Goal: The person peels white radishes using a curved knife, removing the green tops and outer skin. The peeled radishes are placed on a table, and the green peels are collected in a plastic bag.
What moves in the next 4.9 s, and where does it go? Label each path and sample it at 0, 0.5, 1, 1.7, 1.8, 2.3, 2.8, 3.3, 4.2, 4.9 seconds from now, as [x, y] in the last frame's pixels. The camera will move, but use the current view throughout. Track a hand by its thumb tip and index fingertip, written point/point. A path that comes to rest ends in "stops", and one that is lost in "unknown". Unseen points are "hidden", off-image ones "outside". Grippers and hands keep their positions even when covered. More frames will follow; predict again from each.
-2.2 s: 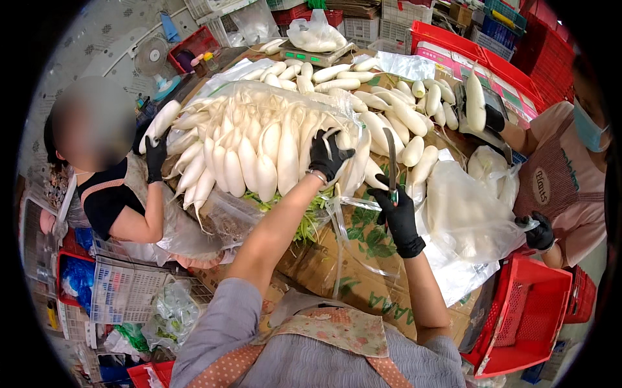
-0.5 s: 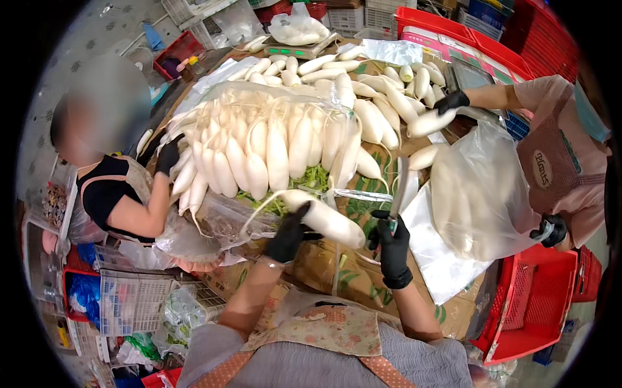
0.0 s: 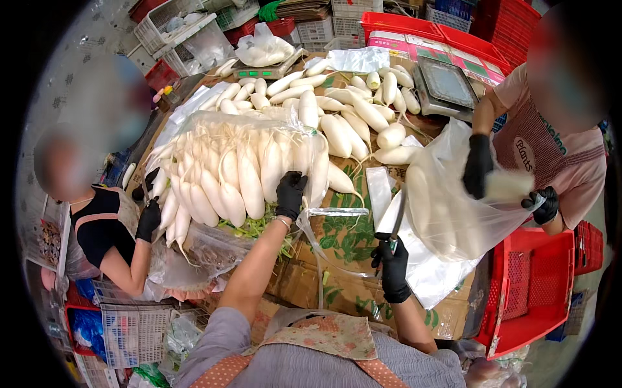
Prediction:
curved knife: [398, 219] [385, 217] [374, 215] [276, 229] [268, 231] [266, 235] [293, 215] [354, 180] [260, 232] [391, 185]
white radish: [250, 189] [250, 189] [250, 189] [265, 234] [263, 241] [261, 250] [281, 243] [371, 154] stops
white radish: [232, 204] [232, 204] [221, 213] [204, 240] [204, 240] [204, 240] [204, 240] [217, 234] [239, 242] [313, 201]
left hand: [305, 177]/[301, 174] [326, 153]/[319, 147] [226, 222]/[212, 216] [275, 253]/[255, 228] [273, 259]/[254, 234] [271, 270]/[250, 244] [273, 254]/[268, 228] [231, 241]/[222, 222] [255, 246]/[240, 226] [292, 173]/[309, 176]
right hand: [383, 240]/[378, 236] [373, 242]/[369, 237] [360, 244]/[356, 240] [309, 247]/[305, 231] [300, 244]/[296, 229] [300, 243]/[297, 229] [297, 243]/[299, 231] [342, 201]/[349, 186] [282, 237]/[281, 227] [373, 213]/[367, 211]

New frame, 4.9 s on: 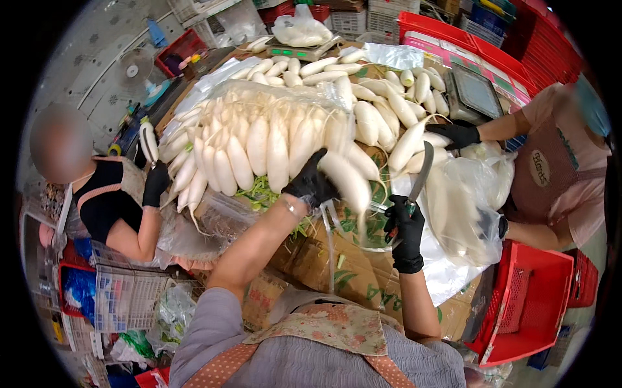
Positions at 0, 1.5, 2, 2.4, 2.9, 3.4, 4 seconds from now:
curved knife: [421, 178] [293, 200] [304, 217] [367, 215] [398, 182] [426, 119] [406, 157]
white radish: [345, 181] [390, 188] [390, 188] [390, 188] [387, 179] [431, 160] [431, 160]
white radish: hidden [258, 201] [238, 210] [288, 231] [377, 210] [384, 105] [384, 105]
left hand: [327, 151]/[343, 157] [228, 211]/[241, 204] [218, 221]/[225, 211] [270, 207]/[288, 205] [383, 189]/[384, 188] [394, 115]/[379, 93] [364, 113]/[356, 98]
right hand: [400, 203]/[394, 200] [309, 230]/[311, 215] [309, 235]/[313, 226] [363, 225]/[366, 213] [394, 209]/[401, 193] [414, 142]/[416, 131] [390, 187]/[389, 176]

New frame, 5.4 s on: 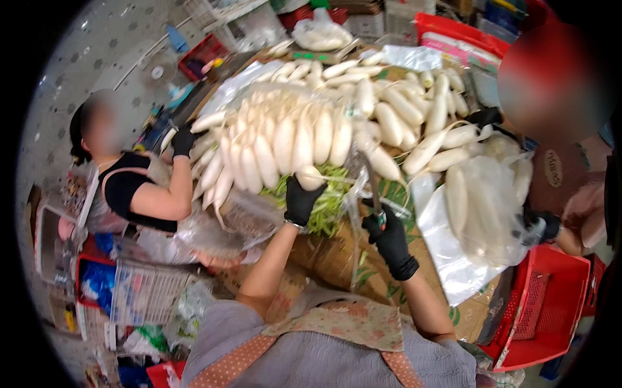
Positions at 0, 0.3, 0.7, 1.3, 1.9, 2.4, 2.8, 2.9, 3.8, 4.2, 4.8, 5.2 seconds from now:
curved knife: [373, 189] [335, 218] [309, 192] [337, 208] [442, 142] [403, 193] [384, 194] [378, 200] [308, 192] [342, 202] [413, 171] [395, 178]
white radish: [309, 178] [261, 196] [284, 202] [258, 192] [416, 124] [449, 117] [449, 117] [449, 117] [449, 117] [449, 117] hidden hidden
white radish: [341, 140] [341, 140] [341, 140] [341, 140] [342, 139] [340, 151] [333, 174] [320, 175] [276, 204] [276, 198] [387, 162] [420, 133]
left hand: [325, 185]/[309, 169] [249, 194]/[266, 187] [260, 201]/[284, 191] [238, 196]/[254, 185] [344, 163]/[332, 145] [340, 176]/[331, 152] [335, 185]/[322, 174] [319, 176]/[312, 174] [270, 198]/[290, 188] [260, 200]/[276, 191] [331, 215]/[331, 194] [321, 175]/[315, 147]
right hand: [365, 219]/[368, 204] [339, 227]/[339, 211] [328, 221]/[330, 205] [348, 228]/[348, 216] [418, 157]/[416, 150] [390, 219]/[388, 211] [374, 224]/[371, 215] [372, 230]/[373, 218] [327, 225]/[330, 211] [345, 222]/[347, 211] [394, 190]/[394, 186] [384, 203]/[389, 192]

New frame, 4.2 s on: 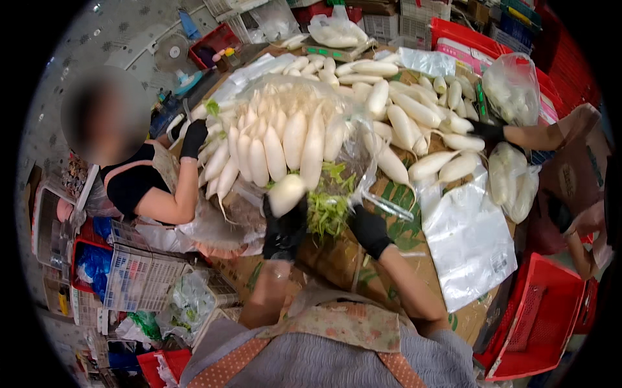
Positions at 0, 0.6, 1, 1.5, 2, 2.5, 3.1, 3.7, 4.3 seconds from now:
curved knife: [348, 202] [422, 176] [403, 181] [410, 178] [418, 176] [360, 179] [331, 133] [372, 109] [360, 193]
white radish: [286, 194] [400, 166] [435, 140] stops
long white radish: [312, 153] [312, 153] [312, 153] [312, 153] [312, 153] [312, 153] [308, 136] [308, 148] [225, 161]
left hand: [267, 195]/[283, 186] [336, 214]/[337, 193] [329, 173]/[325, 145] [367, 276]/[375, 257] [339, 241]/[343, 236] [358, 261]/[359, 255] [319, 164]/[297, 145] [320, 170]/[297, 156] [247, 163]/[237, 151]
right hand: [350, 222]/[353, 211] [401, 193]/[402, 190] [391, 206]/[396, 195] [389, 192]/[387, 188] [413, 197]/[416, 193] [354, 200]/[359, 184] [341, 157]/[344, 146] [369, 137]/[378, 126] [354, 205]/[363, 184]

